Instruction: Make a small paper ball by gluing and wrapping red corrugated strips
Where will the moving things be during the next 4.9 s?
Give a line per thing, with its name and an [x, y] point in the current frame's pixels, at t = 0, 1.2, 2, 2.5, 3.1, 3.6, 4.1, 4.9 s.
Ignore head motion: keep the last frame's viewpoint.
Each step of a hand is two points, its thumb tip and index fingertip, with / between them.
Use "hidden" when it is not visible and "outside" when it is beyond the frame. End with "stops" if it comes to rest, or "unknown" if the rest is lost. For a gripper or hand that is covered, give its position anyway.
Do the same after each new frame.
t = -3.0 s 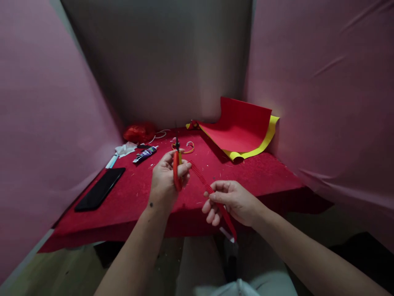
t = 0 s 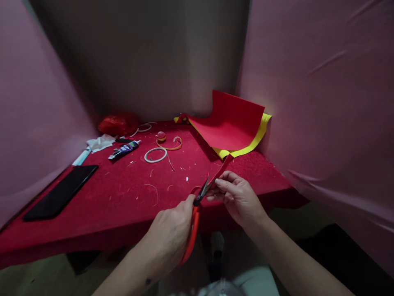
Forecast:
scissors with red and yellow handles: [195, 214] [195, 214] [197, 213] [198, 213] [199, 186] [201, 192] [201, 221] [206, 219]
red corrugated paper strip: [208, 187] [212, 187] [215, 186] [218, 185] [212, 193] [213, 198] [219, 191] [219, 199]
left hand: [183, 226]/[196, 201] [185, 222]/[195, 202] [184, 223]/[196, 201] [184, 229]/[198, 208] [213, 194]/[205, 178] [205, 203]/[206, 184] [194, 238]/[204, 216] [190, 228]/[199, 207]
right hand: [215, 181]/[221, 182] [218, 182]/[223, 183] [219, 183]/[223, 184] [219, 184]/[223, 186] [217, 188]/[221, 188] [222, 186]/[224, 188] [223, 188]/[229, 189] [220, 195]/[221, 197]

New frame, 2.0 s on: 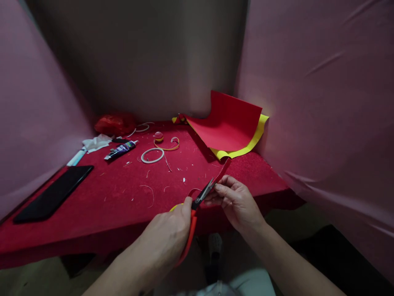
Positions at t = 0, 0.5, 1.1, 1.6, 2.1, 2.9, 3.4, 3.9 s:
scissors with red and yellow handles: [193, 215] [194, 215] [195, 188] [198, 194] [197, 223] [203, 221] stops
red corrugated paper strip: [211, 187] [214, 187] [208, 195] [209, 200] [215, 193] [215, 201] stops
left hand: [179, 226]/[192, 202] [179, 232]/[194, 210] [209, 196]/[202, 180] [201, 205]/[202, 186] [190, 241]/[201, 218] [186, 230]/[195, 209] [186, 232]/[196, 210] [186, 235]/[196, 210]
right hand: [215, 185]/[220, 186] [215, 186]/[220, 188] [213, 190]/[218, 190] [218, 188]/[220, 190] [219, 189]/[225, 191] [216, 197]/[218, 199] [220, 193]/[221, 191] [219, 195]/[220, 197]

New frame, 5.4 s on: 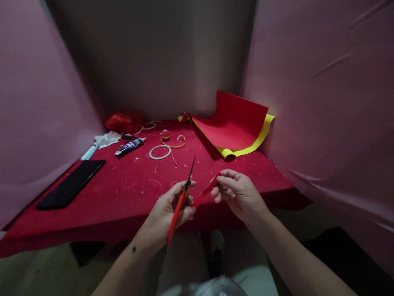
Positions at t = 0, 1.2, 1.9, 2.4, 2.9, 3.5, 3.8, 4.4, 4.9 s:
scissors with red and yellow handles: [184, 194] [132, 198] [118, 198] [109, 192] [105, 192] [103, 191] [108, 185] [80, 163] [29, 131]
red corrugated paper strip: [202, 195] [201, 183] [200, 181] [200, 181] [200, 182] [202, 180] [193, 174] [174, 165] [169, 159]
left hand: [199, 207]/[196, 186] [147, 207]/[143, 184] [136, 203]/[130, 182] [131, 198]/[128, 182] [129, 198]/[125, 180] [133, 191]/[120, 174] [137, 187]/[127, 170] [123, 173]/[120, 147] [97, 146]/[96, 111]
right hand: [216, 178]/[220, 177] [252, 163]/[258, 160] [259, 162]/[265, 161] [257, 168]/[261, 165] [258, 172]/[262, 168] [260, 173]/[264, 169] [264, 166]/[271, 155] [179, 180]/[175, 180] [167, 162]/[169, 170]

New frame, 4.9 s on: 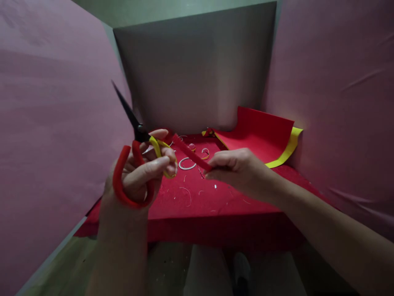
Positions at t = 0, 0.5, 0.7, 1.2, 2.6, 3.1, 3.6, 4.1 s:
scissors with red and yellow handles: [140, 150] [195, 192] [192, 198] [195, 200] [168, 203] [174, 211] [176, 218] hidden
red corrugated paper strip: [208, 168] [218, 176] [216, 186] [214, 194] [225, 191] [227, 193] [227, 196] [225, 198]
left hand: [168, 158]/[167, 136] [215, 201]/[207, 181] [211, 206]/[202, 187] [211, 208]/[205, 191] [182, 211]/[180, 196] [189, 217]/[187, 202] [190, 226]/[188, 209] unknown
right hand: [207, 170]/[208, 176] [236, 142]/[228, 145] [237, 152]/[233, 154] [229, 176]/[232, 177] [260, 178]/[267, 178] [224, 219]/[217, 218] [202, 220]/[201, 225] [201, 222]/[201, 230]

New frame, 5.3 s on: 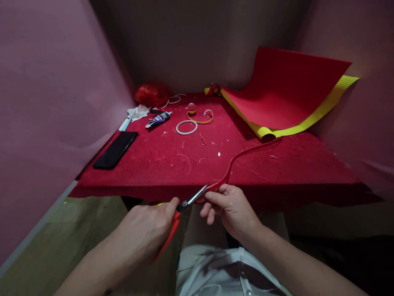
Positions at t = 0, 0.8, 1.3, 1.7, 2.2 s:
scissors with red and yellow handles: [178, 214] [178, 216] [179, 216] [179, 207] [178, 193]

